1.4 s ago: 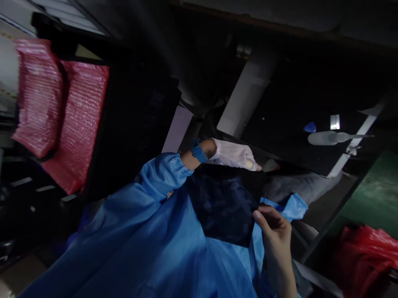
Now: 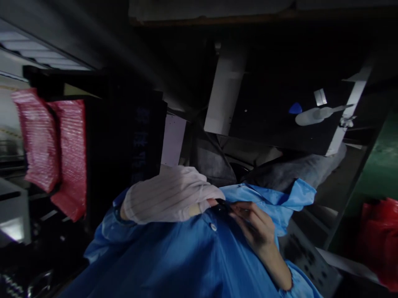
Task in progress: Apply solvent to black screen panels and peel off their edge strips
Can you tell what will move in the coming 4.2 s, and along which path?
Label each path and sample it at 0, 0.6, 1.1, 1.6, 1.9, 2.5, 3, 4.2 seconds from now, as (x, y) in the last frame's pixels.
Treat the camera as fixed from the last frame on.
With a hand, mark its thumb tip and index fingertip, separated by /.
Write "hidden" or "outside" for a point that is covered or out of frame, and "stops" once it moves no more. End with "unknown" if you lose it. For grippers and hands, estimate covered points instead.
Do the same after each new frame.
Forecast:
black screen panel: (221, 208) hidden hidden (226, 224) (225, 223) (227, 223) (229, 222) (229, 207)
right hand: (231, 211)/(228, 213) (246, 222)/(240, 221) (244, 238)/(238, 240) (241, 231)/(244, 244) (242, 230)/(243, 242) (243, 227)/(243, 239) (245, 225)/(243, 235) (241, 215)/(243, 216)

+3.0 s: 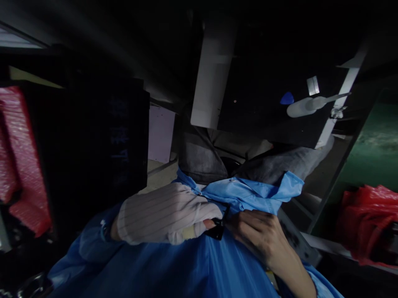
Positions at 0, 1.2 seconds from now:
black screen panel: (217, 223) (217, 208)
left hand: (214, 218)/(212, 218) (212, 194)/(218, 197)
right hand: (233, 226)/(232, 234) (230, 215)/(232, 214)

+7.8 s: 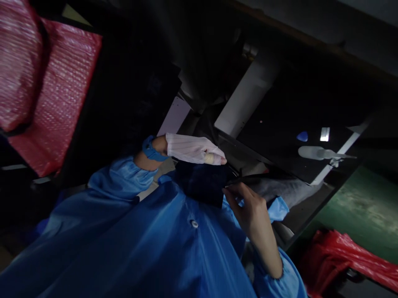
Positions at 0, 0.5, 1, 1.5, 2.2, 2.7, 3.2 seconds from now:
black screen panel: (203, 180) (201, 184) (201, 185) (203, 188) (206, 191) (207, 193) (207, 194)
right hand: (226, 187)/(225, 193) (225, 194)/(222, 202) (226, 194)/(223, 204) (226, 198)/(225, 209) (226, 203)/(224, 213) (225, 202)/(226, 214) (226, 206)/(223, 214)

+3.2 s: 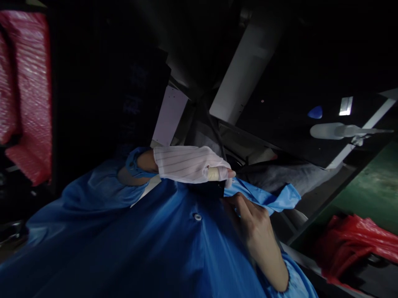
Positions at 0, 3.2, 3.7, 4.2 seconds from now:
black screen panel: (206, 189) (208, 196) (207, 194) (218, 195)
right hand: (228, 200)/(225, 208) (229, 202)/(227, 210) (227, 203)/(226, 210) (233, 207)/(236, 217)

